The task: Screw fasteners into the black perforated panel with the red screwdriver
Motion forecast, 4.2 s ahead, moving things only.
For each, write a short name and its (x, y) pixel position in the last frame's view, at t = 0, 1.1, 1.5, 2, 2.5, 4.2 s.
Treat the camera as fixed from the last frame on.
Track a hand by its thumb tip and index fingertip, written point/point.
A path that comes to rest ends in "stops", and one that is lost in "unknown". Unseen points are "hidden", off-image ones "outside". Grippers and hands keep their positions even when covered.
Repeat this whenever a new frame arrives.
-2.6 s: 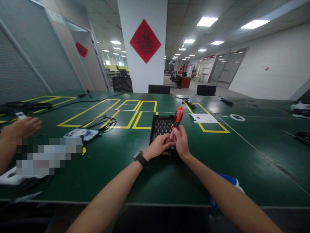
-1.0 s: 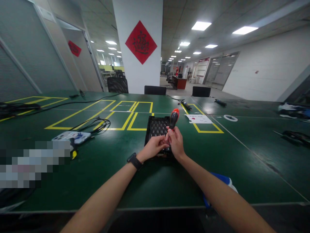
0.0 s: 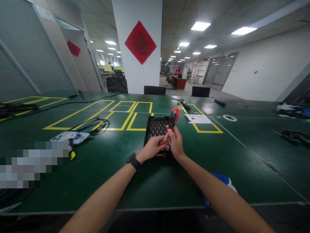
red and black screwdriver: (171, 126) (145, 126) (139, 126) (139, 130) (142, 130) (138, 131)
black perforated panel: (158, 133) (158, 133) (159, 137) (212, 136) hidden (219, 140)
small brass-colored metal plate: hidden (157, 155) (157, 155) (157, 155) (157, 155) (233, 161)
right hand: (170, 130)/(167, 127) (181, 125)/(179, 123) (174, 134)/(175, 135) (225, 133)/(226, 135) unknown

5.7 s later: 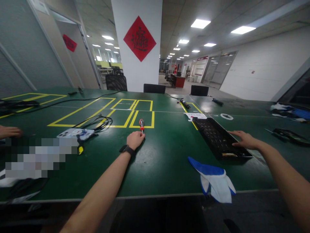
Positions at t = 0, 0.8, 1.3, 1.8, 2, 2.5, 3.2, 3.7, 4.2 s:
red and black screwdriver: (142, 127) (142, 128) (142, 127) (142, 127) (142, 127) (140, 126) (176, 115) (178, 129) (180, 130)
black perforated panel: (217, 137) (217, 137) (218, 137) (214, 135) (189, 132) (160, 135) (162, 134) stops
small brass-colored metal plate: (230, 155) (227, 154) (214, 139) (214, 139) (214, 139) (214, 139) (214, 139) (159, 142) (162, 137)
left hand: (145, 134)/(142, 139) (145, 134)/(142, 138) (145, 134)/(142, 139) (144, 134)/(142, 138) (144, 134)/(141, 137) (142, 133)/(140, 136) (163, 133)/(167, 132) (155, 141)/(161, 139) (157, 139)/(160, 135)
right hand: (234, 142)/(229, 132) (232, 155)/(230, 155) (228, 134)/(230, 128) (218, 136)/(216, 138) (198, 136)/(195, 138) (172, 135)/(172, 137) (169, 116)/(167, 120) (177, 134)/(179, 133) (164, 132)/(164, 132)

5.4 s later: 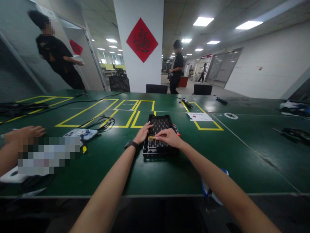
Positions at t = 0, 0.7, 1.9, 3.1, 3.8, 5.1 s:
small brass-colored metal plate: (153, 138) (154, 147) stops
right hand: (157, 139)/(155, 138) (159, 146)/(159, 146) stops

